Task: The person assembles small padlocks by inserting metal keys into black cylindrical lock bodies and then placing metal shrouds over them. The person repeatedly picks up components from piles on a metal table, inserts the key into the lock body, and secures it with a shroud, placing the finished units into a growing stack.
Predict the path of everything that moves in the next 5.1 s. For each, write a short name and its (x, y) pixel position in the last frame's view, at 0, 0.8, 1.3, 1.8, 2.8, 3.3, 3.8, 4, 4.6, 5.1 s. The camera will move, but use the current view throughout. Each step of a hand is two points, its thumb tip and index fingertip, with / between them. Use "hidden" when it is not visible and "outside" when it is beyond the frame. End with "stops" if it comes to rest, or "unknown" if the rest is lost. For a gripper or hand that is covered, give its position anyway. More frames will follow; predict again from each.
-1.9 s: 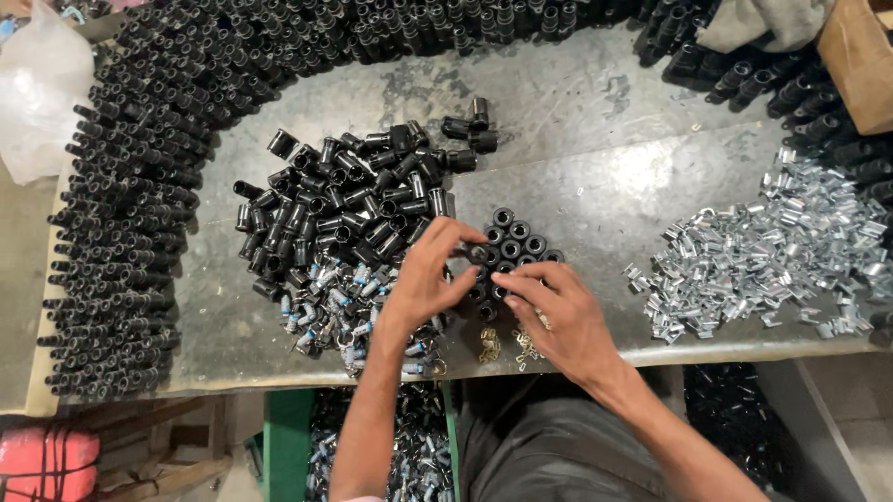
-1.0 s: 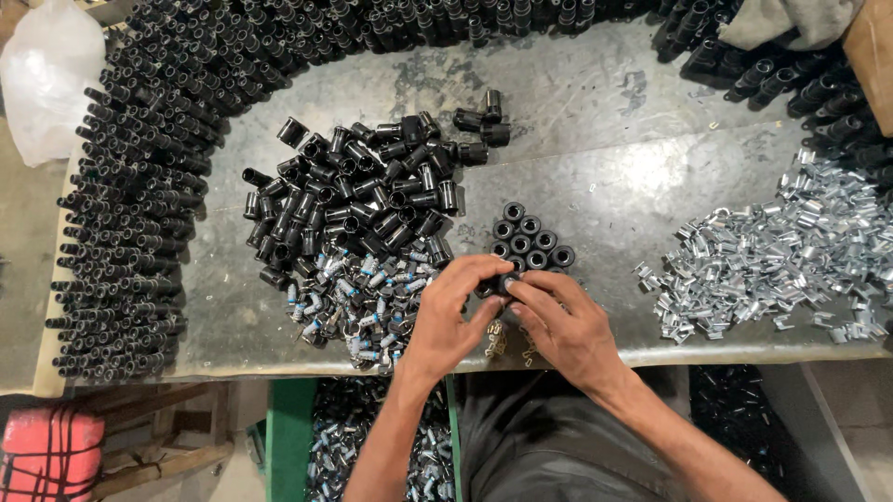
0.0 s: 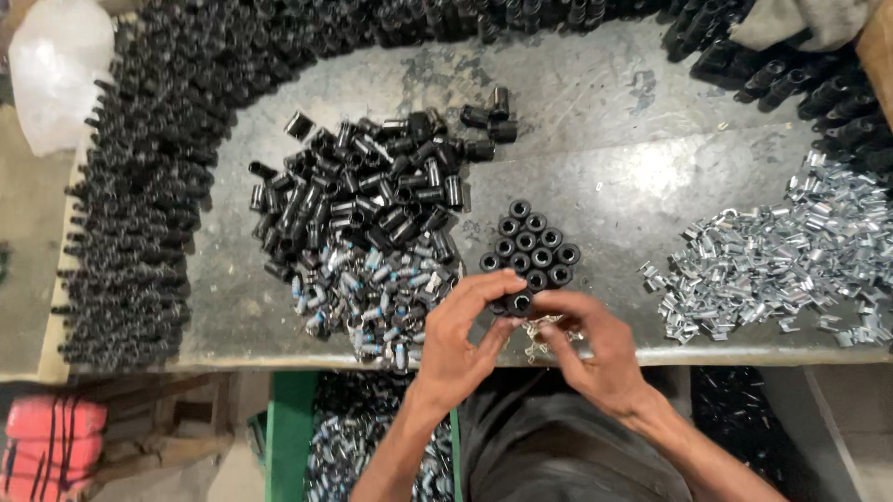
black cylindrical lock body: (519, 301) (630, 306) (596, 302) (589, 312) (579, 319) (561, 314) (482, 240) stops
black cylindrical lock body: (479, 149) (479, 149) (479, 149) (479, 149) (479, 149) (479, 149) (479, 149) (476, 146) (553, 299) (567, 296)
silver metal shroud: hidden hidden hidden hidden hidden hidden hidden hidden (661, 269) (604, 292)
left hand: (509, 318)/(515, 281) (639, 319)/(616, 305) (588, 319)/(598, 283) (581, 330)/(592, 295) (570, 334)/(588, 299) (548, 335)/(558, 301) (461, 216)/(473, 199) (484, 146)/(487, 127) (555, 321)/(553, 287) (561, 314)/(557, 281)
right hand: (544, 322)/(545, 292) (646, 304)/(643, 291) (607, 318)/(607, 302) (619, 319)/(613, 300) (605, 332)/(599, 314) (639, 313)/(646, 274) (632, 297)/(640, 287) (631, 288)/(643, 280) (651, 276)/(650, 261) (609, 294)/(605, 281)

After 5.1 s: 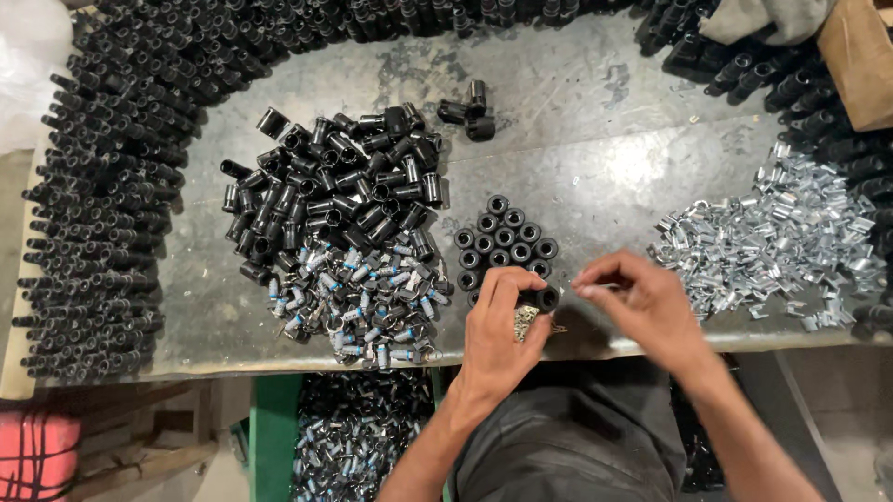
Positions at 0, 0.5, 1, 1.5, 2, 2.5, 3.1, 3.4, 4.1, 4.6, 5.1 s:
black cylindrical lock body: (546, 298) (524, 328) (465, 224) (470, 218) stops
black cylindrical lock body: (480, 128) (480, 128) (480, 128) (477, 139) (499, 288) (530, 300) (526, 329) (449, 235) (454, 253) stops
black cylindrical lock body: (451, 110) (451, 110) (451, 110) (451, 110) (451, 110) (451, 110) (451, 110) (451, 110) (459, 122) (533, 300) (547, 310)
silver metal shroud: hidden (601, 270) (598, 263) (596, 256) (564, 284) (559, 308) hidden hidden hidden hidden hidden
silver metal shroud: hidden hidden hidden hidden hidden hidden hidden hidden (644, 276) (546, 294) (558, 297)
left hand: (541, 315)/(536, 282) (522, 348)/(537, 316) (443, 218)/(469, 199) (491, 151)/(480, 130) (514, 300)/(514, 266) (528, 319)/(529, 278) (523, 331)/(519, 304) (458, 241)/(449, 215) (472, 133)/(464, 113) (531, 310)/(530, 277) (549, 321)/(542, 288)
right hand: (588, 292)/(584, 279) (551, 371)/(534, 339) (611, 286)/(616, 273) (600, 271)/(610, 250) (574, 286)/(572, 277) (563, 309)/(560, 291) (538, 346)/(534, 315) (617, 290)/(624, 274) (642, 278)/(640, 265) (559, 308)/(555, 293) (548, 322)/(560, 298)

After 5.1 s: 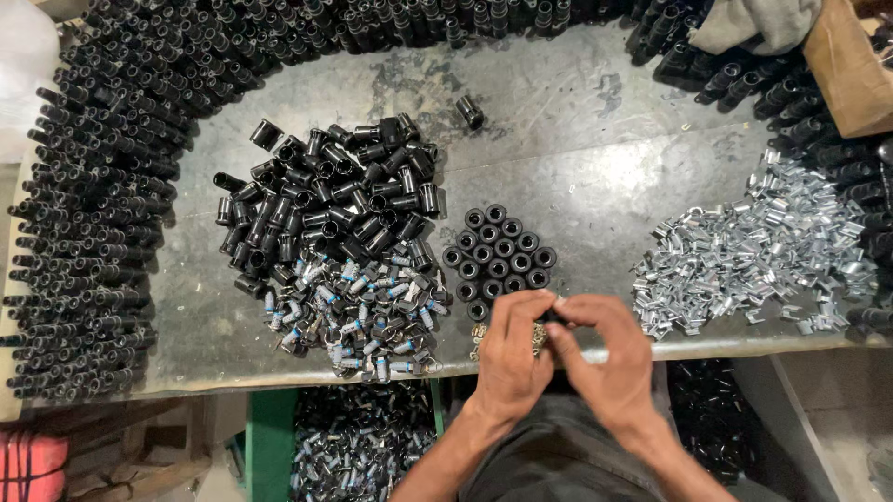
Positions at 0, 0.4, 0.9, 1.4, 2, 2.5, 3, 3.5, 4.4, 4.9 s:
black cylindrical lock body: (550, 314) (534, 223) stops
black cylindrical lock body: hidden (417, 167) (462, 220) (511, 296) (538, 301) (550, 315) (523, 202) stops
black cylindrical lock body: (469, 113) (469, 113) (469, 113) (469, 113) (469, 113) (469, 113) (469, 113) (491, 101) (549, 296) (558, 302)
silver metal shroud: hidden hidden hidden (647, 226) (561, 301) hidden hidden hidden hidden hidden
silver metal shroud: hidden hidden hidden hidden hidden hidden hidden hidden (608, 288) (565, 298)
left hand: (551, 325)/(544, 292) (440, 190)/(428, 185) (468, 238)/(459, 210) (516, 311)/(508, 278) (530, 319)/(536, 280) (541, 333)/(552, 301) (480, 252)/(483, 229) (487, 113)/(492, 95) (544, 312)/(545, 275) (550, 318)/(564, 280)
right hand: (550, 326)/(562, 302) (549, 218)/(544, 201) (649, 229)/(654, 213) (643, 231)/(643, 217) (566, 304)/(559, 287) (555, 339)/(551, 315) (516, 205)/(516, 185) (642, 266)/(651, 251) (606, 287)/(597, 277) (585, 310)/(572, 291)

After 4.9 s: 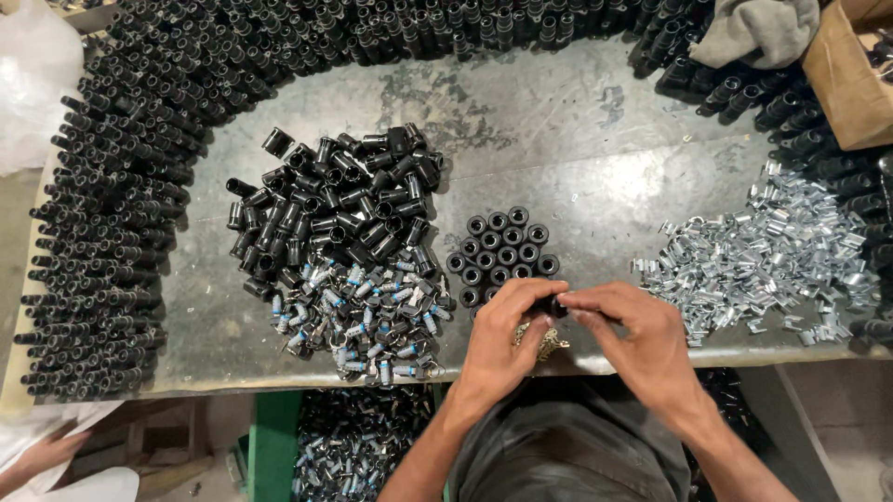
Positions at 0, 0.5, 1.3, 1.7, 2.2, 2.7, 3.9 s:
black cylindrical lock body: (554, 305) (553, 254) (548, 215) stops
black cylindrical lock body: hidden hidden (480, 240) (536, 298) (543, 311) (491, 206) (488, 211)
silver metal shroud: hidden hidden (634, 255) (572, 301) (547, 305) hidden hidden
silver metal shroud: hidden hidden hidden hidden hidden (626, 258) (554, 297)
left hand: (547, 321)/(561, 285) (518, 287)/(510, 248) (482, 259)/(481, 232) (535, 307)/(528, 280) (534, 330)/(535, 297) (494, 189)/(488, 187) (537, 322)/(546, 272)
right hand: (582, 314)/(570, 295) (567, 262)/(579, 235) (637, 262)/(635, 249) (588, 303)/(581, 289) (545, 346)/(541, 315) (622, 266)/(620, 248) (566, 310)/(560, 294)

